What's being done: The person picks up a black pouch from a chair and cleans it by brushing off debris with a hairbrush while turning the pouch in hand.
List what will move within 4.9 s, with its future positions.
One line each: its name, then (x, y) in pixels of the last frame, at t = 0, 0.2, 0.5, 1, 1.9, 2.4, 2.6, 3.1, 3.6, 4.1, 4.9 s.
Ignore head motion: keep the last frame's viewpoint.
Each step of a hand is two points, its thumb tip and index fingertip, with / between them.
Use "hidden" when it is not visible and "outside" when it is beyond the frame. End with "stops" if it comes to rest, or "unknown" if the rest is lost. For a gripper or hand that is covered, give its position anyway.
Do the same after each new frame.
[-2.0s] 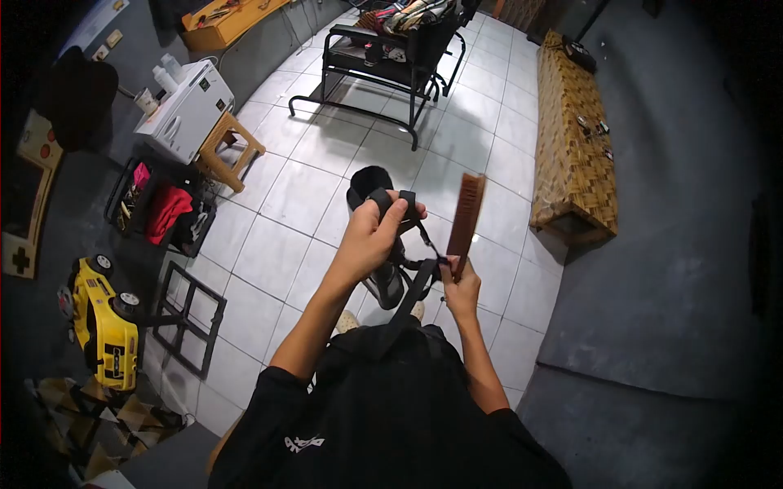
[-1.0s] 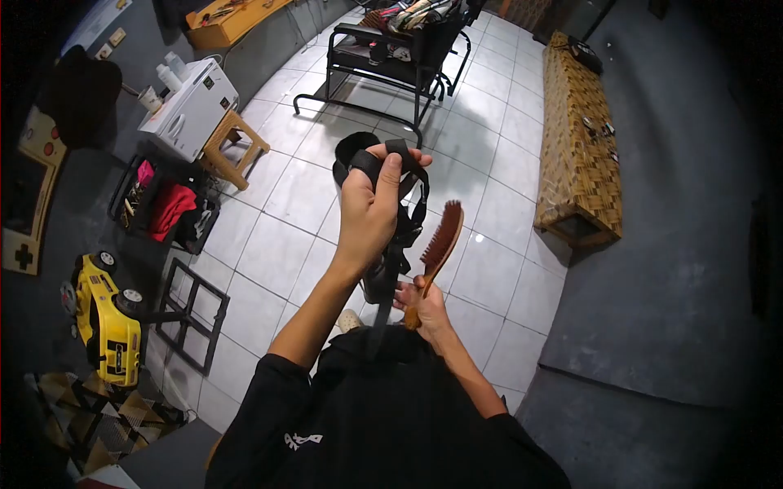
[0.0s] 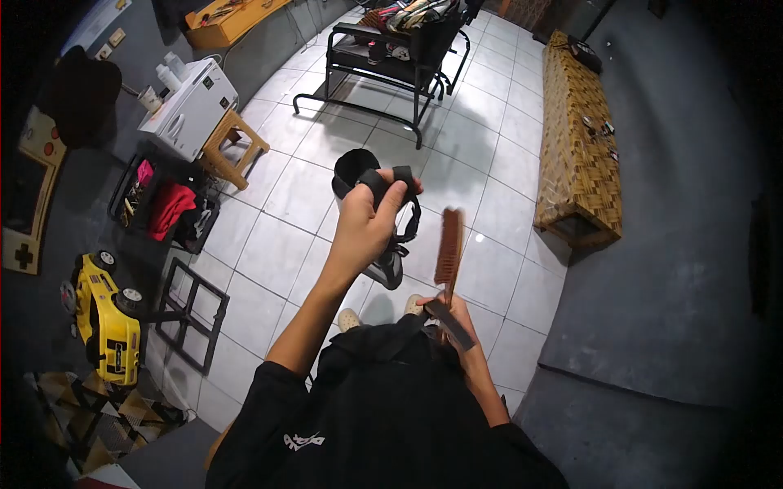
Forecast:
black pouch with straps: (382, 226) (384, 228) (390, 236) (403, 265) (428, 277) (422, 263) (399, 263) (414, 287) (431, 297) (457, 287) (408, 263)
wooden hairbrush: (450, 257) (447, 267) (447, 229) (488, 229) (483, 223) (460, 226) (439, 227) (464, 233) (465, 239) (499, 228) (468, 215)
left hand: (402, 185)/(410, 183) (408, 193)/(416, 192) (421, 216)/(424, 217) (417, 241)/(415, 238) (416, 275)/(421, 253) (392, 277)/(404, 253) (370, 248)/(378, 217) (393, 263)/(366, 253) (426, 325)/(430, 298) (416, 298)/(430, 286) (399, 259)/(391, 273)
right hand: (431, 300)/(435, 305) (429, 305)/(437, 305) (418, 284)/(433, 263) (437, 277)/(439, 273) (432, 291)/(457, 262) (454, 280)/(463, 262) (445, 284)/(448, 267) (449, 304)/(443, 287) (450, 305)/(449, 289) (491, 279)/(496, 270) (460, 256)/(466, 242)

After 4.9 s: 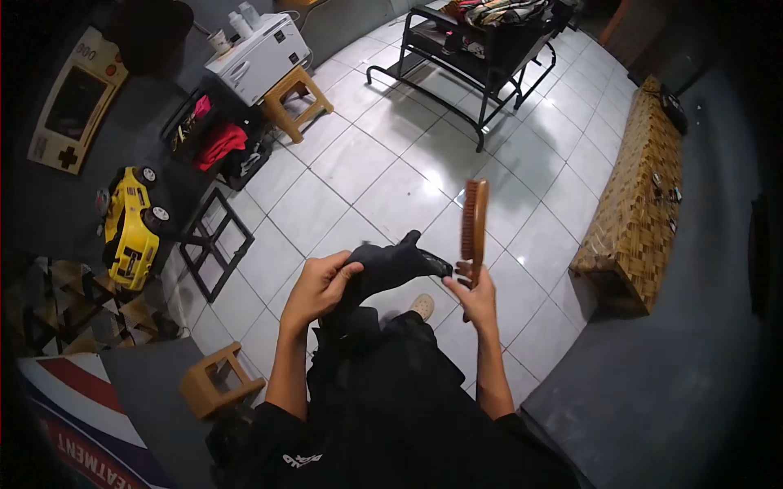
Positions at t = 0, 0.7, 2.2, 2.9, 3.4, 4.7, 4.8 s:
black pouch with straps: (382, 269) (349, 295) (202, 203) (264, 206) (285, 211) (260, 246) (260, 249)
wooden hairbrush: (473, 238) (415, 232) (377, 255) (370, 218) (397, 213) (385, 262) (384, 266)
left hand: (359, 265)/(349, 275) (313, 300)/(326, 287) (188, 211)/(215, 191) (255, 187)/(282, 149) (278, 198)/(308, 160) (249, 212)/(274, 161) (257, 216)/(284, 165)
right hand: (447, 279)/(463, 266) (375, 297)/(394, 295) (368, 261)/(378, 265) (364, 245)/(374, 245) (389, 251)/(377, 257) (383, 279)/(397, 284) (388, 284)/(402, 291)

